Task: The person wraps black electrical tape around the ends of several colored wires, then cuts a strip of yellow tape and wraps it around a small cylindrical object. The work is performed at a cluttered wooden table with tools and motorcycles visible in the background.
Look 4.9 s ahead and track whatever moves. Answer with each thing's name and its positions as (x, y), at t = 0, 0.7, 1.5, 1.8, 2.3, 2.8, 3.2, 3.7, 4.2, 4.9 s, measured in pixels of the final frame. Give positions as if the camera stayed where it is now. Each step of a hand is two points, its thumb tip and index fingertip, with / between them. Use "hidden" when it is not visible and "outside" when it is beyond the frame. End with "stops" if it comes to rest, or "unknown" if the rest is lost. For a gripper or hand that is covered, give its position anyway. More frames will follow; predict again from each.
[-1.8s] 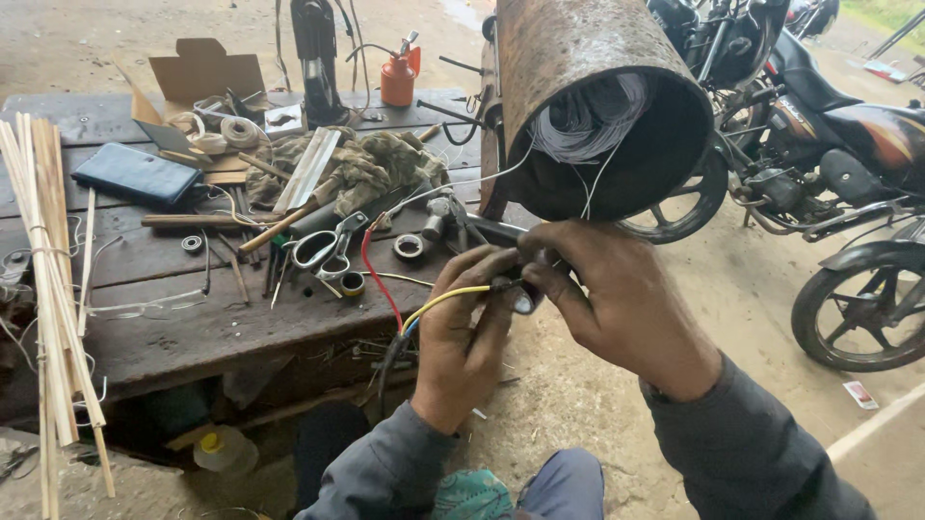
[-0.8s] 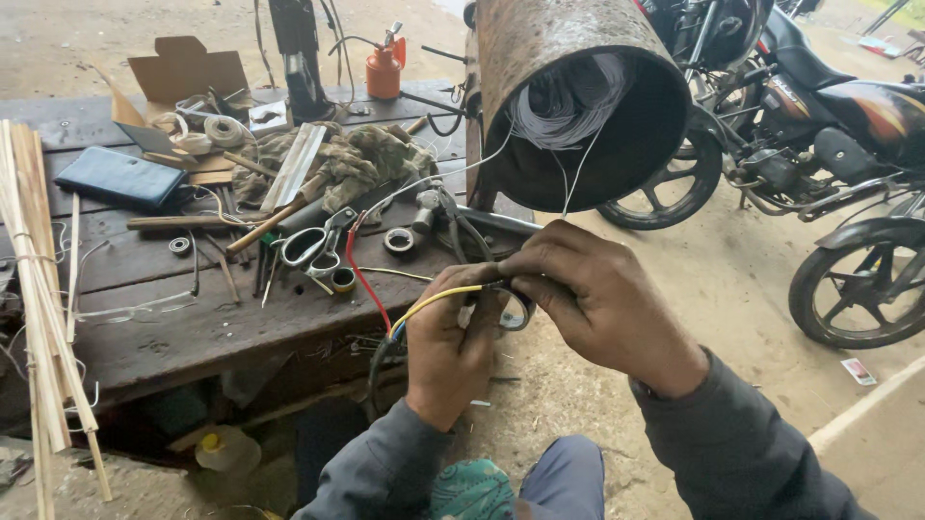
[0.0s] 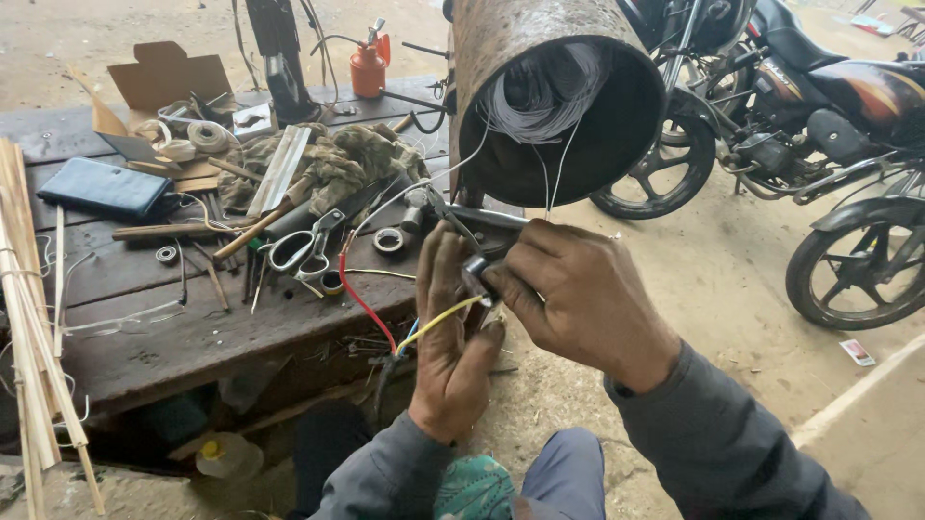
black electrical tape roll: (478, 277) (462, 265) (458, 290) (483, 313) (467, 292) (481, 296) (500, 322) (529, 358) (558, 396) (540, 367)
cable with red, yellow and blue wires: (410, 337) (407, 317) (408, 314) (407, 320) (442, 336) (456, 325) (459, 318) (467, 289) (503, 322) (484, 312)
left hand: (485, 324)/(449, 240) (417, 307)/(455, 254) (437, 286)/(479, 289) (495, 342)/(489, 255) (458, 328)/(441, 309) (459, 275)/(467, 266) (471, 305)/(470, 267) (464, 273)/(465, 266) (509, 337)/(508, 298) (526, 383)/(527, 337)
right hand: (494, 282)/(512, 274) (490, 302)/(495, 272) (489, 310)/(483, 281) (483, 284)/(500, 277) (497, 281)/(493, 262) (530, 259)/(531, 236) (504, 310)/(487, 294) (511, 447)/(491, 439) (564, 375)/(550, 358) (548, 350)/(539, 326)

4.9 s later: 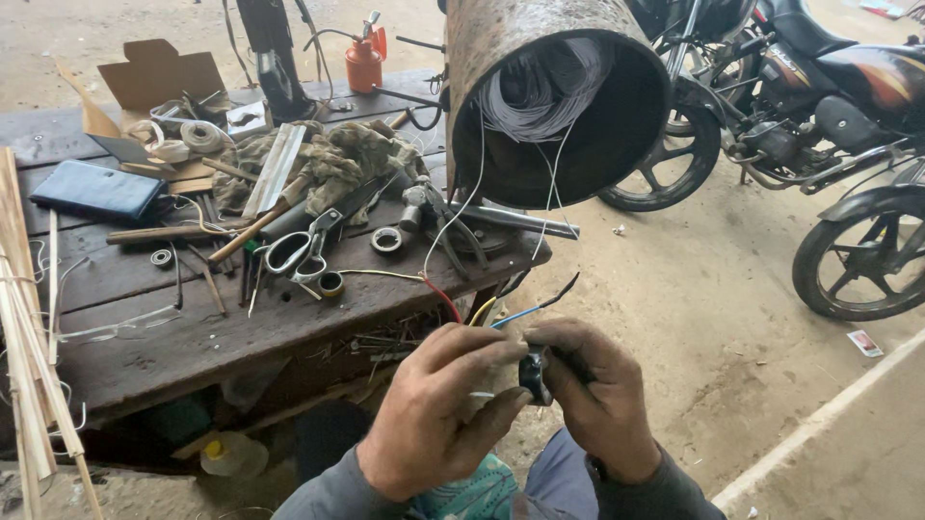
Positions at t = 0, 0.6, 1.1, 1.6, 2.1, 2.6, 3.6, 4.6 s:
black electrical tape roll: (535, 376) (521, 389) (511, 289) (508, 298) (519, 304) (472, 330) (478, 345) (484, 350)
cable with red, yellow and blue wires: (480, 318) (480, 318) (466, 342) (451, 364) (465, 353) (447, 365) (440, 342) (446, 321)
left hand: (518, 399)/(519, 350) (480, 358)/(491, 364) (424, 303)/(453, 289) (439, 293)/(467, 320) (431, 329)/(464, 321) (419, 313)/(421, 312) (438, 329)/(435, 324) (452, 335)/(441, 325)
right hand: (544, 358)/(534, 334) (529, 373)/(515, 351) (511, 283)/(492, 254) (504, 286)/(488, 263) (506, 286)/(492, 276) (465, 317)/(442, 307) (468, 328)/(454, 315) (480, 340)/(460, 243)

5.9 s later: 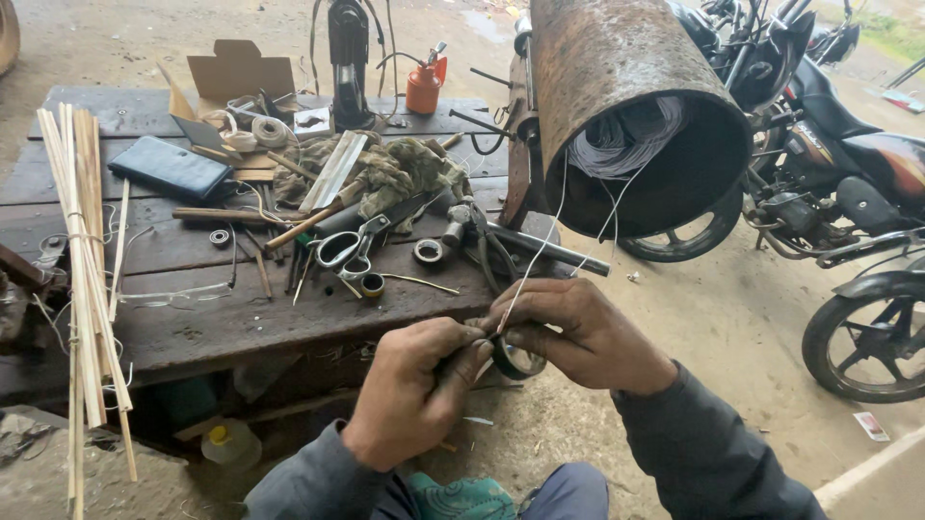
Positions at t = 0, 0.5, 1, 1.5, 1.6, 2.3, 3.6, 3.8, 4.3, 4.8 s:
black electrical tape roll: (519, 354) (470, 316) (521, 354) (470, 312) (465, 321) (512, 349) (464, 292) (483, 322) (516, 335) (474, 311)
cable with red, yellow and blue wires: (484, 351) (477, 353) (486, 353) (474, 349) (459, 328) (478, 316) (481, 343) (480, 345) (480, 339) (491, 343)
left hand: (483, 353)/(482, 344) (468, 369)/(476, 340) (486, 359)/(489, 346) (467, 362)/(469, 343) (469, 364)/(476, 338) (463, 342)/(470, 306) (476, 343)/(470, 331) (474, 331)/(476, 323) (470, 326)/(475, 306) (485, 340)/(487, 327)
right hand: (508, 340)/(491, 326) (491, 338)/(491, 313) (513, 339)/(495, 323) (490, 336)/(491, 287) (481, 313)/(481, 274) (513, 308)/(492, 318) (488, 313)/(486, 272) (477, 289)/(452, 287) (510, 289)/(485, 308) (481, 289)/(458, 288)

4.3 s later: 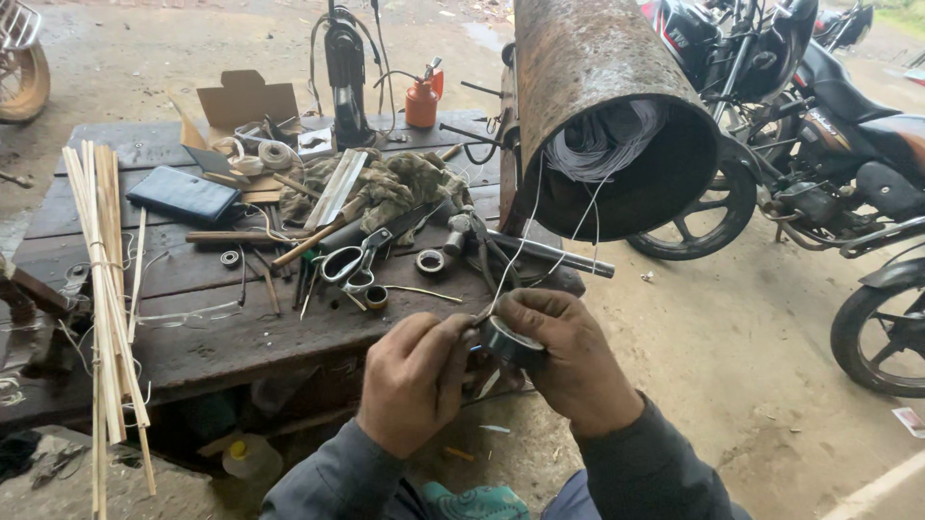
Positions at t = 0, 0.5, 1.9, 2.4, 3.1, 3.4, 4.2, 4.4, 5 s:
black electrical tape roll: (513, 341) (469, 319) (496, 332) (479, 331) (487, 330) (451, 292) (497, 321) (466, 309) (496, 320)
cable with red, yellow and blue wires: (474, 347) (485, 350) (464, 354) (474, 355) (464, 353) (472, 357) (463, 345) (465, 355) (447, 358)
left hand: (464, 334)/(468, 314) (479, 347)/(480, 334) (451, 335)/(464, 293) (467, 333)/(464, 327) (453, 335)/(460, 298) (466, 335)/(455, 336) (450, 320)/(454, 298) (456, 332)/(452, 322) (466, 316)/(474, 315)
right hand: (504, 296)/(482, 315) (474, 297)/(454, 297) (510, 296)/(485, 306) (462, 282)/(445, 288) (522, 315)/(482, 311) (469, 306)/(467, 302) (496, 289)/(475, 300) (488, 319)/(464, 297) (491, 306)/(470, 293)

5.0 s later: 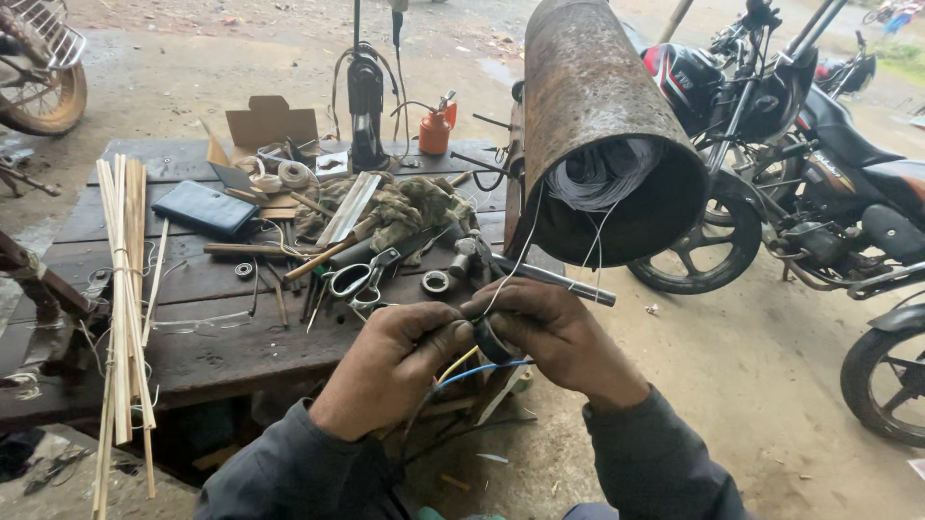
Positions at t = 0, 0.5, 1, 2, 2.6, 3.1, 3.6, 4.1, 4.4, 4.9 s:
black electrical tape roll: (496, 339) (469, 322) (491, 328) (470, 322) (474, 298) (458, 316) (467, 330) (475, 318) (499, 327) (574, 448)
cable with red, yellow and blue wires: (447, 374) (457, 364) (453, 381) (440, 378) (442, 375) (426, 374) (415, 350) (463, 365) (463, 371) (435, 330)
left hand: (467, 335)/(474, 335) (456, 333)/(458, 323) (457, 325)/(473, 336) (428, 335)/(441, 324) (442, 349)/(446, 323) (411, 328)/(411, 314) (424, 311)/(421, 291) (472, 333)/(474, 324) (465, 323)/(470, 317) (442, 261)/(452, 249)
right hand: (491, 326)/(472, 313) (507, 329)/(477, 318) (490, 308)/(460, 302) (474, 294)/(450, 301) (480, 343)/(473, 338) (464, 273)/(441, 279) (480, 305)/(466, 303) (476, 277)/(462, 271) (499, 315)/(477, 302) (509, 407)/(491, 421)

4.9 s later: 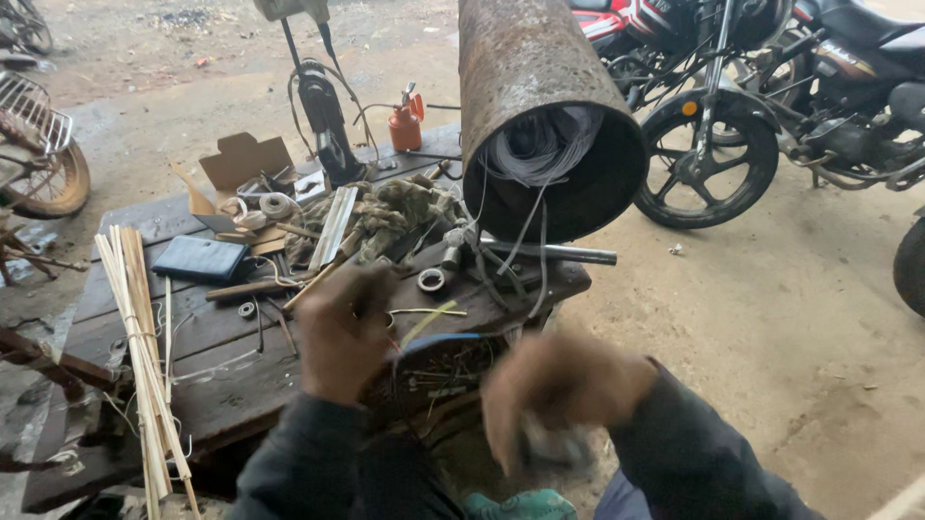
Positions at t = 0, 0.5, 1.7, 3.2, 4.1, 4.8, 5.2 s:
black electrical tape roll: (546, 445) (527, 387) hidden (438, 313) stops
cable with red, yellow and blue wires: (413, 341) (467, 377) (494, 361) stops
small yellow tape roll: hidden hidden (384, 326) (526, 463) (413, 392) (399, 341) hidden
left hand: (399, 273)/(407, 259) (453, 320)/(469, 314) (409, 502)/(408, 488) (517, 484)/(511, 472) (280, 413)/(277, 415) (326, 374)/(313, 376) (331, 381)/(326, 382)
right hand: (481, 412)/(469, 428) (521, 376)/(512, 371) (398, 335)/(393, 320) (527, 499)/(536, 472) (410, 408)/(421, 398) (363, 293)/(372, 269) (338, 298)/(369, 273)

